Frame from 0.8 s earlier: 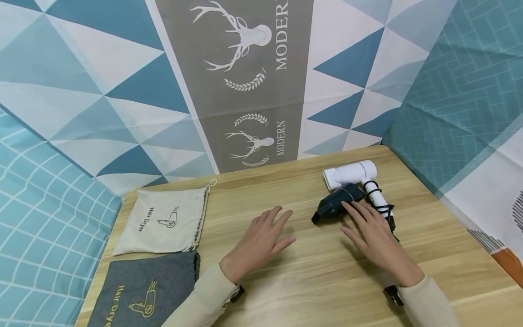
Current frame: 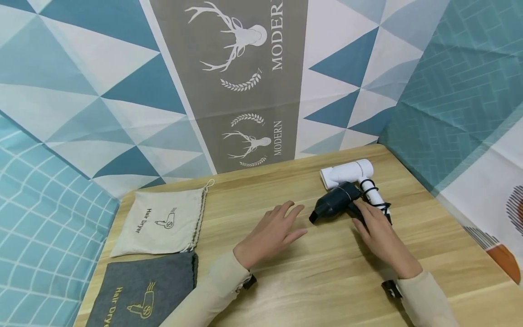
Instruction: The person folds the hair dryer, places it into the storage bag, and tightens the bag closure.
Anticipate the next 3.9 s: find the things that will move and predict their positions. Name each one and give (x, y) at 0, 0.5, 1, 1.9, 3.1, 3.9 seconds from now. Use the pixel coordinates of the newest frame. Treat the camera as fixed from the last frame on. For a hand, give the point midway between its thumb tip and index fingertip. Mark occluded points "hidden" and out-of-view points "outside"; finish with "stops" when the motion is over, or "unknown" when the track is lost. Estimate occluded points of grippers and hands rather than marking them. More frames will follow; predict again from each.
dark green hair dryer: (343, 199) (343, 199) (343, 199) (348, 199) (335, 199) (309, 212)
left hand: (301, 219) (312, 214) (325, 206) (332, 194) (322, 199) (299, 195)
right hand: (352, 212) (357, 212) (357, 212) (357, 214) (350, 217) (321, 224)

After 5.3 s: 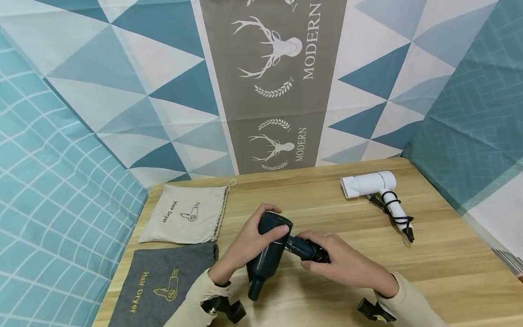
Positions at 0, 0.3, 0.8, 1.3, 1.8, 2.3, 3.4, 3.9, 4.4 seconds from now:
dark green hair dryer: (284, 243) (277, 241) (273, 240) (272, 240) (273, 244) (276, 252) (286, 258) (288, 255) (283, 253)
left hand: (280, 219) (275, 220) (271, 216) (269, 218) (267, 222) (265, 227) (274, 234) (272, 230) (263, 229)

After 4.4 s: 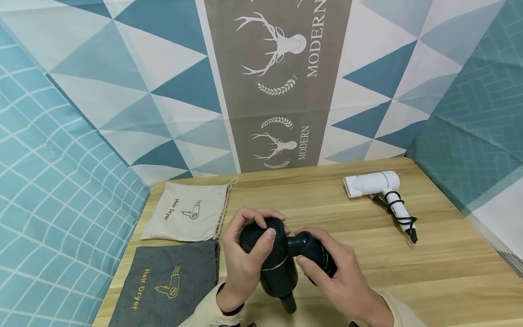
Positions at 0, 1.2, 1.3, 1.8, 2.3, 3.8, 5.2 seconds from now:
dark green hair dryer: (286, 254) (280, 252) (275, 247) (272, 243) (276, 241) (261, 249) (251, 266)
left hand: (265, 229) (255, 221) (247, 218) (238, 213) (235, 211) (206, 278) (193, 267)
right hand: (295, 248) (289, 238) (288, 235) (285, 240) (293, 239) (276, 245) (259, 260)

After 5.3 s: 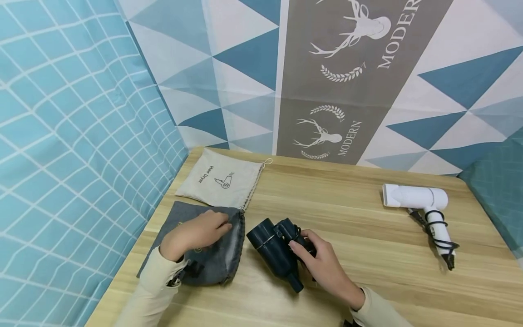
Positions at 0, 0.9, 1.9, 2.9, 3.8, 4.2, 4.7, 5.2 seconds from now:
dark green hair dryer: (279, 248) (265, 249) (262, 256) (273, 255) (289, 266) (287, 261) (292, 262) (292, 262)
dark gray drawstring bag: (198, 247) (214, 249) (226, 249) (236, 246) (246, 239) stops
left hand: (222, 233) (239, 228) (248, 231) (258, 244) (279, 258) stops
right hand: (287, 243) (268, 249) (264, 267) (269, 258) (279, 247) (284, 251) (306, 252) (306, 275)

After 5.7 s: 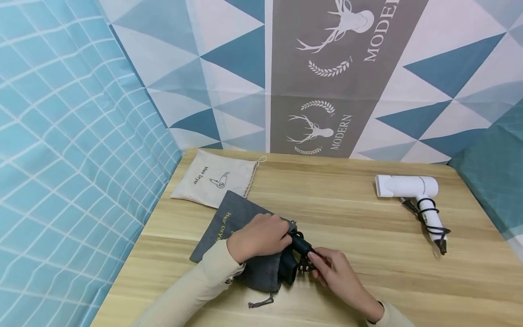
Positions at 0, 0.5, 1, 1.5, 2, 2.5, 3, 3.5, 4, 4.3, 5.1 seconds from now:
dark green hair dryer: (290, 255) (291, 255) (292, 249) (292, 249) (287, 246) (281, 248) (288, 247) hidden hidden hidden hidden
dark gray drawstring bag: (243, 239) (250, 238) (252, 222) (248, 226) (251, 230) (252, 230) (262, 222) (270, 215) (273, 220) (271, 217) (273, 221)
left hand: (282, 238) (287, 228) (285, 230) (288, 231) (281, 224) (277, 223) (286, 236) (293, 236) (293, 235) (298, 240) (306, 257)
right hand: (305, 263) (303, 260) (303, 244) (287, 239) (281, 248) (279, 251) (287, 240) (293, 232) (290, 235) (290, 240) (327, 232)

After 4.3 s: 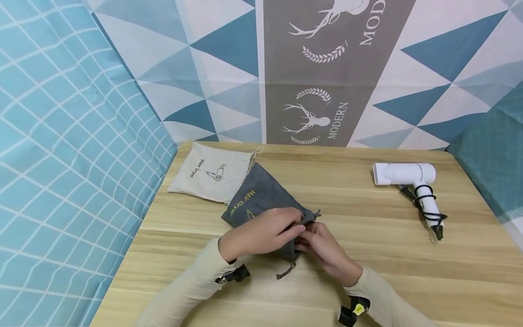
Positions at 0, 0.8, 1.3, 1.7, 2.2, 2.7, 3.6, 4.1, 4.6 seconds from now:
dark gray drawstring bag: (266, 210) (270, 213) (268, 214) (270, 218) (273, 220) (278, 221) (278, 220) (279, 217) (279, 215)
left hand: (294, 232) (304, 248) (303, 247) (283, 268) (273, 285) (258, 272) (252, 298) (239, 296) (234, 296)
right hand: (287, 232) (324, 223) (309, 228) (314, 232) (315, 244) (321, 249) (331, 241) (344, 229) (349, 222)

